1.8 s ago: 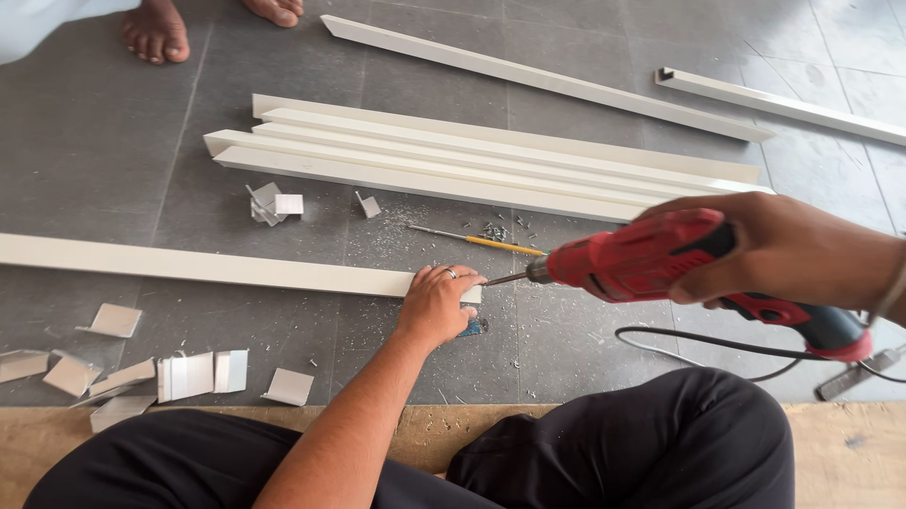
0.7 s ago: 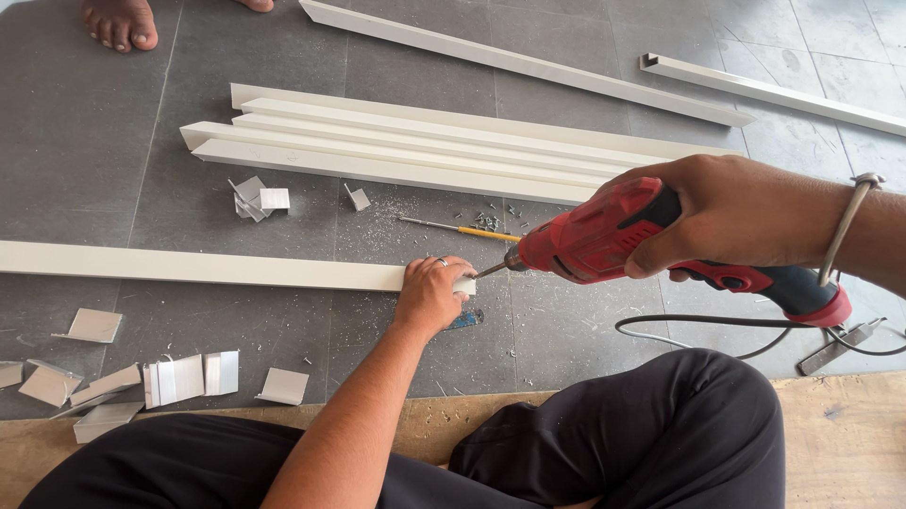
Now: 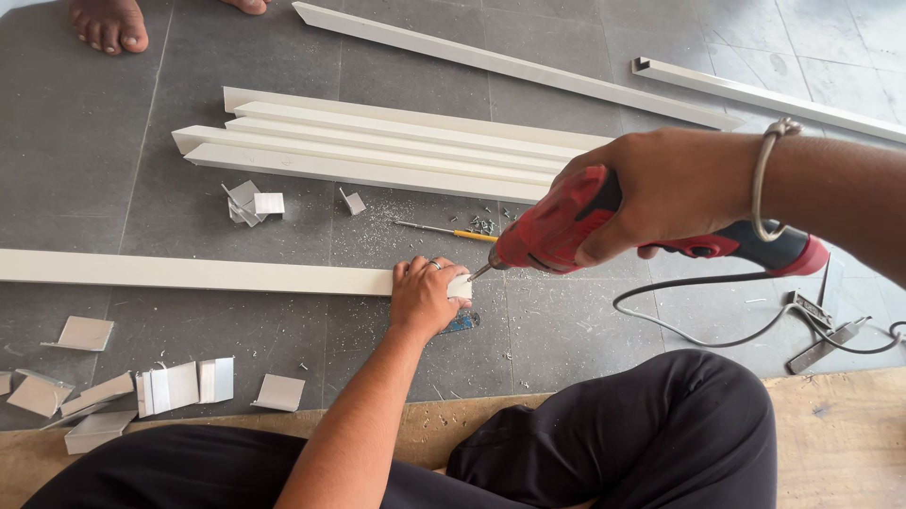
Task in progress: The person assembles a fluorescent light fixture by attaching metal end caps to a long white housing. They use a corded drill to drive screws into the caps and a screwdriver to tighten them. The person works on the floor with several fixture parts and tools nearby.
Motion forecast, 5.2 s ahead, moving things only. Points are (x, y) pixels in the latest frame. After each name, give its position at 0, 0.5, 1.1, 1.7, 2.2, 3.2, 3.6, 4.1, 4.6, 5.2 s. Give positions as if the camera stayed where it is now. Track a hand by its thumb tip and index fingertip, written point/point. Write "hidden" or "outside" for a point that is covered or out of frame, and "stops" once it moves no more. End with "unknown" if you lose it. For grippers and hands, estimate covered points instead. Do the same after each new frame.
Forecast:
red corded drill: (587, 219) (562, 232) (570, 239) (583, 238) (580, 243) (576, 246) (591, 243) (654, 235) (687, 279) (658, 288)
yellow screwdriver with green handle: (487, 238) (487, 238) (487, 238) (487, 238) (487, 238) (487, 238) (487, 238) (487, 238) (487, 238) (505, 235)
long white metal housing: (234, 274) (232, 276) (233, 279) (235, 276) (237, 277) (232, 277) (235, 276) (233, 272) (253, 271) (238, 268)
right hand: (580, 267)/(559, 206) (576, 280)/(552, 220) (577, 285)/(553, 223) (580, 288)/(556, 221) (577, 291)/(549, 222) (581, 291)/(552, 227) (590, 292)/(558, 228) (645, 298)/(603, 224) (682, 273)/(682, 264) (558, 261)/(558, 223)

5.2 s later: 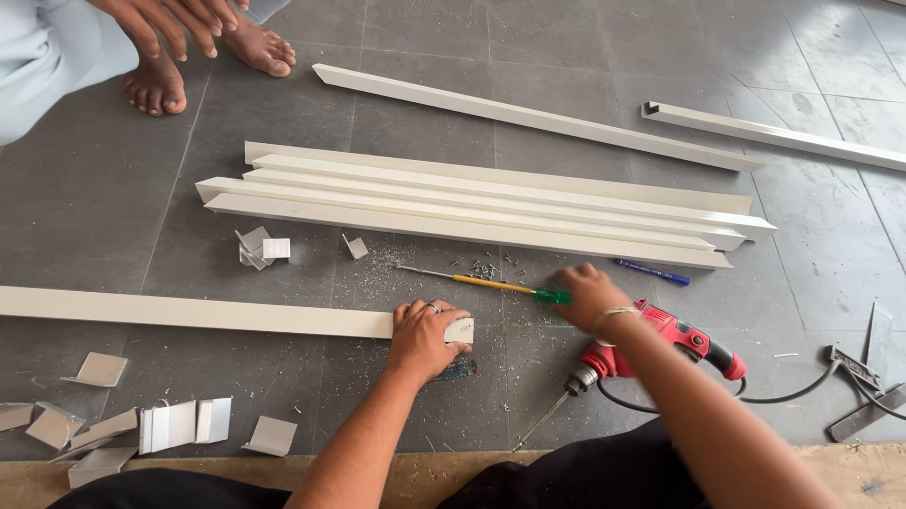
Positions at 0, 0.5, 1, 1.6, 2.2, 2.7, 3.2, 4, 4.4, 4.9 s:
yellow screwdriver with green handle: (497, 284) (581, 302) (564, 345) (523, 338) (500, 336) (508, 320) (527, 295) (483, 309) stops
long white metal housing: (234, 314) (206, 323) (217, 324) (228, 324) (228, 322) (241, 322) (252, 317) (264, 313) (250, 312) (248, 312)
left hand: (471, 353)/(466, 318) (472, 354)/(463, 323) (474, 356)/(467, 328) (473, 354)/(467, 329) (466, 338)/(467, 330) (477, 338)/(466, 331) (476, 334)/(473, 327) (487, 336)/(475, 325) (484, 332)/(474, 323) (476, 345)/(467, 308)
right hand: (553, 311)/(555, 271) (637, 307)/(622, 280) (633, 333)/(614, 310) (581, 352)/(584, 324) (547, 338)/(574, 325) (566, 317)/(556, 296) (577, 318)/(573, 295) (514, 317)/(515, 297) (492, 328)/(487, 313) (473, 327)/(482, 321)

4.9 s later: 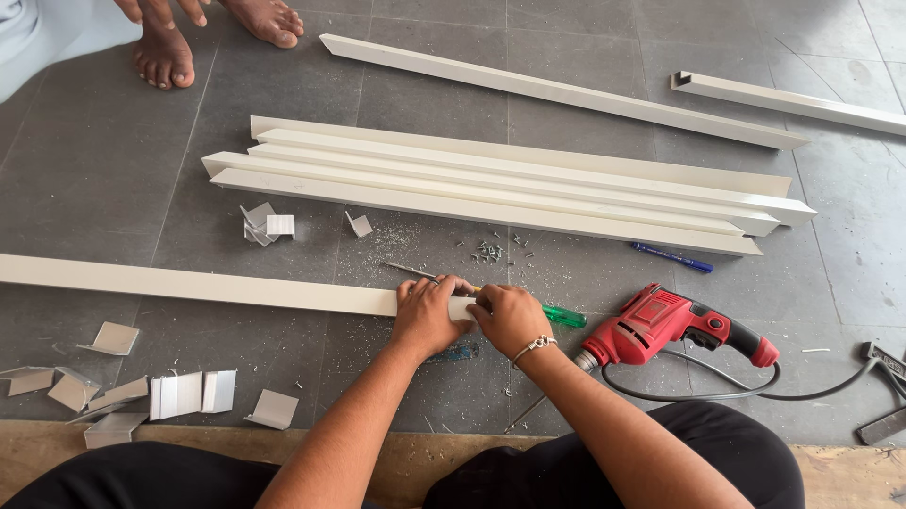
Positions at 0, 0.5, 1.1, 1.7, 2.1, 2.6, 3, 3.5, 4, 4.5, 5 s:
small metal angle bracket: (360, 225) (360, 225) (360, 225) (402, 243) (471, 279) (477, 286) (484, 287) (487, 290) (485, 282) (496, 280) (488, 281)
left hand: (476, 328)/(467, 290) (472, 330)/(464, 297) (480, 332)/(466, 294) (410, 252)/(400, 228) (466, 282)/(465, 277) (466, 294)/(463, 293) (475, 307)/(468, 294) (481, 306)/(467, 297) (471, 291)/(465, 289) (482, 299)/(477, 287) (468, 292)/(466, 291)
right hand: (473, 309)/(483, 303) (473, 311)/(482, 307) (505, 279)/(514, 270) (484, 274)/(488, 257) (483, 291)/(482, 266) (482, 288)/(482, 278) (489, 289)/(493, 285) (497, 286)/(495, 283) (491, 279)/(489, 279) (502, 278)/(502, 279) (492, 278)/(489, 278)

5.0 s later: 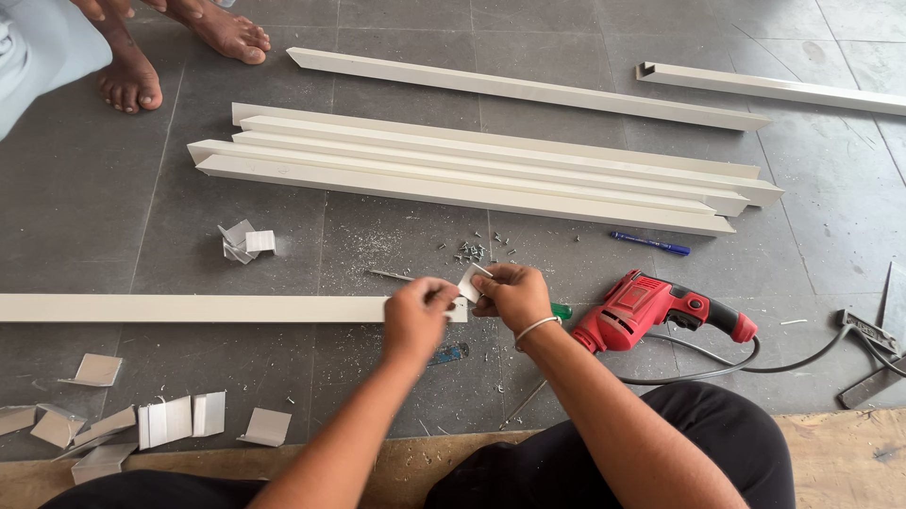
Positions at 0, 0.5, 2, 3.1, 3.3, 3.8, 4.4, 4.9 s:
long white metal housing: (229, 308) (240, 308) (208, 314) (219, 308) (219, 308) (226, 309) stops
small metal angle bracket: (473, 281) (510, 277) (463, 316) (451, 311) (452, 310) (454, 311) (454, 311) (519, 301)
left hand: (452, 293)/(450, 292) (454, 322)/(438, 285) (459, 325)/(421, 322) (456, 314)/(424, 314) (457, 314)/(425, 312) (458, 311)/(427, 309) (459, 314)/(427, 311) (455, 324)/(438, 302)
right hand: (475, 277)/(473, 278) (509, 274)/(501, 262) (469, 346)/(467, 301) (457, 333)/(454, 290) (458, 329)/(457, 289) (455, 333)/(458, 287) (458, 331)/(459, 287) (523, 291)/(513, 271)

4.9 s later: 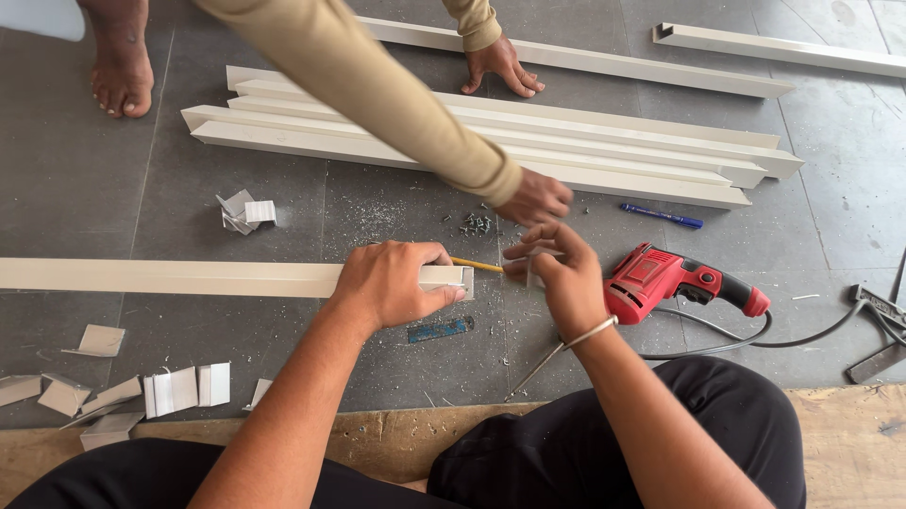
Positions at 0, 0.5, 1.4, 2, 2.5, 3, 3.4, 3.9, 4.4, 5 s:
small metal angle bracket: (528, 271) hidden hidden (500, 282) (469, 288) stops
right hand: (532, 261)/(522, 241) (469, 295)/(469, 293) (508, 295)/(500, 274) (481, 309)/(483, 255) (472, 311)/(457, 264) (461, 309)/(463, 252) (466, 308)/(464, 248) (470, 307)/(470, 266) stops

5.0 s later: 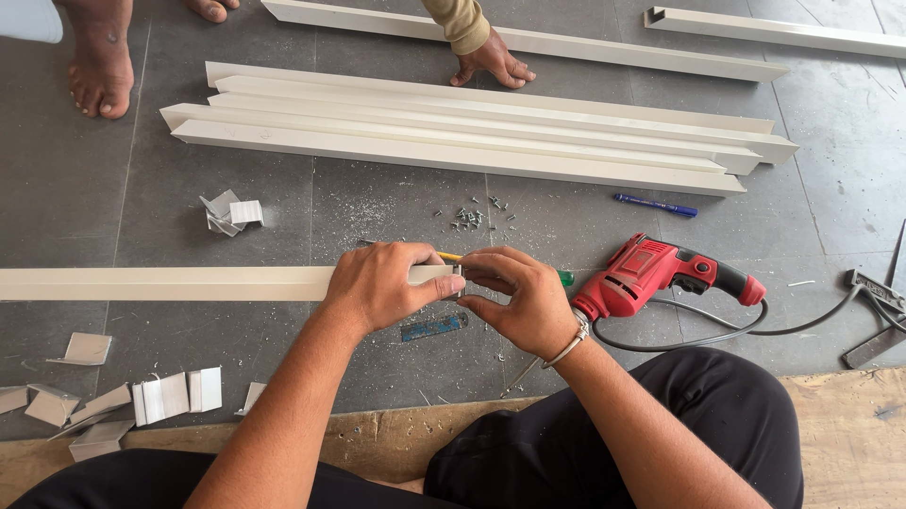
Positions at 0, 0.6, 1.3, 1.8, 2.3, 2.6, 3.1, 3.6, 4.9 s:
long white metal housing: (224, 284) (224, 282) (224, 267) outside outside hidden hidden hidden outside
small metal angle bracket: (457, 280) (460, 281) (461, 269) (401, 337) (308, 436) outside hidden hidden (356, 346)
blue permanent marker: (655, 205) (655, 205) (639, 184) (472, 249) (497, 243) outside hidden hidden (580, 269)
left hand: (462, 288)/(433, 281) (463, 288)/(435, 283) (464, 279)/(434, 271) (396, 385)/(363, 323) outside/(278, 374) unknown
right hand: (461, 305)/(461, 261) (533, 243)/(532, 206) (640, 190)/(648, 183) (490, 257)/(488, 247) (505, 229)/(496, 230) (307, 498)/(272, 418) unknown

